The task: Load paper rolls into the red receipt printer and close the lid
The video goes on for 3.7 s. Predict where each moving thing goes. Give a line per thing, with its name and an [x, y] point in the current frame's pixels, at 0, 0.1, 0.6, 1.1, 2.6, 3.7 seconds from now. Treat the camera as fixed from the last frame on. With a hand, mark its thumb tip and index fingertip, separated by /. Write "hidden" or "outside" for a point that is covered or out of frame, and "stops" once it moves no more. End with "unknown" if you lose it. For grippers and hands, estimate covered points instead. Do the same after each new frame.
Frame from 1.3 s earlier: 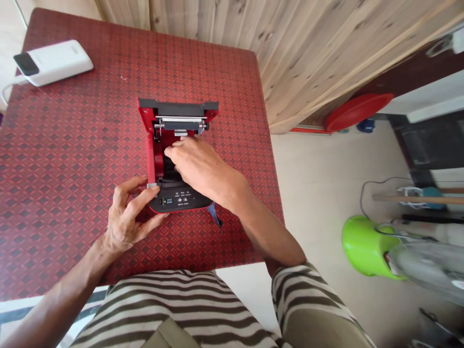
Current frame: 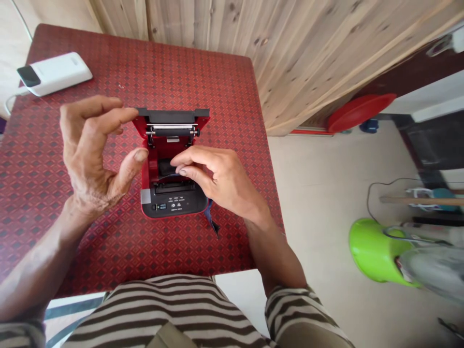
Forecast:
left hand: [147, 157]/[133, 115] [150, 150]/[136, 102] [171, 205]/[169, 152] [175, 216]/[177, 181] [154, 213]/[145, 191] [165, 215]/[154, 186]
right hand: [181, 168]/[171, 171] [181, 173]/[172, 174] [185, 198]/[169, 199] [188, 197]/[172, 200] [209, 166]/[203, 166] [164, 164]/[161, 167]

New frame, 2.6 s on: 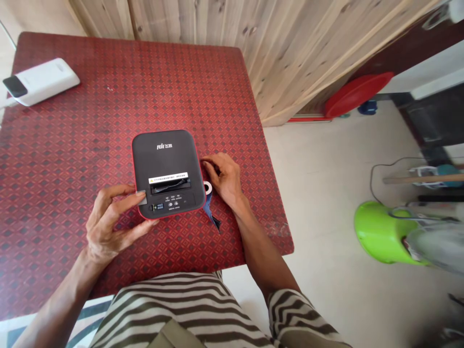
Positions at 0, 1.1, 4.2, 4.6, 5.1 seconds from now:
red receipt printer with black lid: [168, 174] [166, 166] [166, 166] [165, 165] [166, 171]
dark paper roll with white end: [207, 190] [207, 190] [161, 171] [164, 170] [167, 171]
dark paper roll with white end: hidden [160, 172] [203, 146] stops
left hand: [153, 215]/[141, 193] [165, 215]/[150, 188] [162, 214]/[144, 180] [160, 218]/[141, 179] [171, 193]/[139, 111]
right hand: [205, 163]/[200, 164] [159, 165]/[156, 168] [166, 160]/[159, 165] [168, 185]/[160, 187] [180, 194]/[172, 190]

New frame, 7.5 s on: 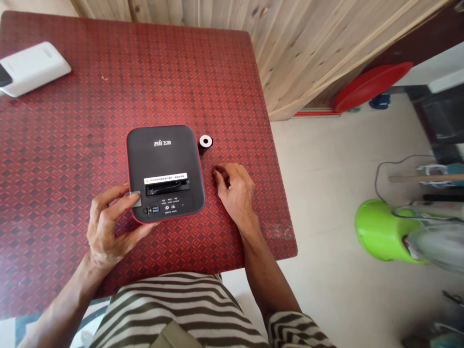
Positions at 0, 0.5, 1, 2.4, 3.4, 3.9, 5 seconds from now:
dark paper roll with white end: hidden [162, 171] [154, 163] [206, 202] stops
dark paper roll with white end: [205, 144] [205, 144] [205, 144] [224, 143] [162, 174] [160, 171] hidden
left hand: [152, 215]/[133, 197] [155, 215]/[134, 197] [153, 215]/[133, 198] [156, 216]/[137, 197] [153, 217]/[134, 196] [138, 206]/[118, 173] [165, 219]/[159, 182]
right hand: [217, 171]/[213, 171] [179, 170]/[171, 169] [154, 162]/[151, 165] [214, 155]/[209, 134] [163, 169]/[156, 173] [170, 182]/[163, 188] [178, 208]/[156, 200]

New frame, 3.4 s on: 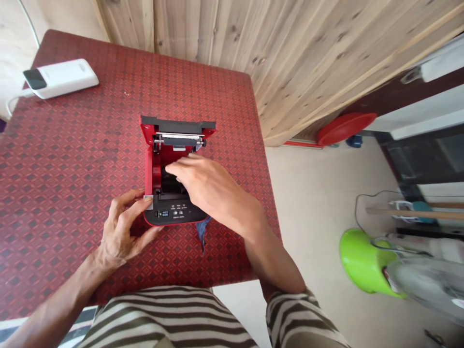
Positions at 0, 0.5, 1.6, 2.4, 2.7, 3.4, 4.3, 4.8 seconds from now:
dark paper roll with white end: [172, 181] [172, 178] hidden hidden hidden [172, 179] [227, 155] [213, 166]
left hand: [158, 221]/[148, 198] [153, 207]/[144, 174] [172, 223]/[175, 187] [158, 219]/[151, 203] [157, 219]/[148, 202] [156, 219]/[148, 202] [158, 220]/[147, 199] [160, 221]/[150, 198]
right hand: [176, 176]/[167, 180] [181, 188]/[175, 194] [189, 212]/[171, 203] [214, 176]/[209, 173] [215, 176]/[209, 173] [176, 176]/[168, 176] [221, 163]/[228, 153] [224, 189]/[223, 175]

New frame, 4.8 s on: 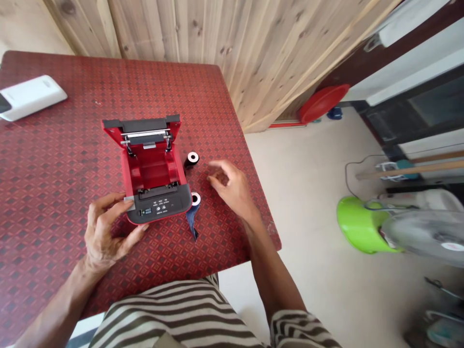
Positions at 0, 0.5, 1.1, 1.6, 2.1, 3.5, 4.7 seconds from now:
dark paper roll with white end: [194, 202] [197, 184] [150, 180] [148, 176] [152, 177] hidden [148, 178]
left hand: [147, 221]/[130, 200] [146, 220]/[130, 202] [146, 221]/[130, 201] [144, 224]/[129, 202] [156, 202]/[119, 121] [144, 219]/[132, 203] [155, 217]/[140, 191]
right hand: [207, 180]/[204, 167] [199, 195]/[189, 178] [149, 169]/[145, 176] [156, 189]/[146, 198] [169, 198]/[158, 198] [199, 174]/[193, 172] [148, 170]/[144, 177]

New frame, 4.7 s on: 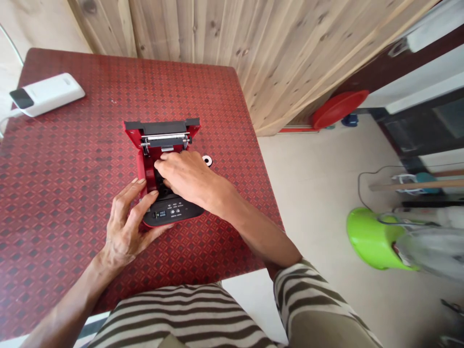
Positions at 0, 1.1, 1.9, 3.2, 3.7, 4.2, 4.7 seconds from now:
red receipt printer with black lid: [167, 177] [167, 175] [168, 183] [170, 184] [170, 186] [174, 186] [173, 189]
dark paper roll with white end: [164, 181] [210, 205] stops
dark paper roll with white end: [207, 161] [207, 161] [168, 182] [167, 187] [171, 183] hidden hidden
left hand: [167, 219]/[157, 194] [163, 220]/[159, 195] [162, 228]/[159, 203] [165, 229]/[158, 203] [165, 187]/[135, 105] [170, 260]/[169, 195] [172, 237]/[165, 198]
right hand: [162, 171]/[159, 178] [221, 180]/[217, 166] [179, 185]/[170, 185] [173, 196]/[164, 200] [173, 212]/[166, 203] [165, 229]/[159, 216] [223, 175]/[215, 171]

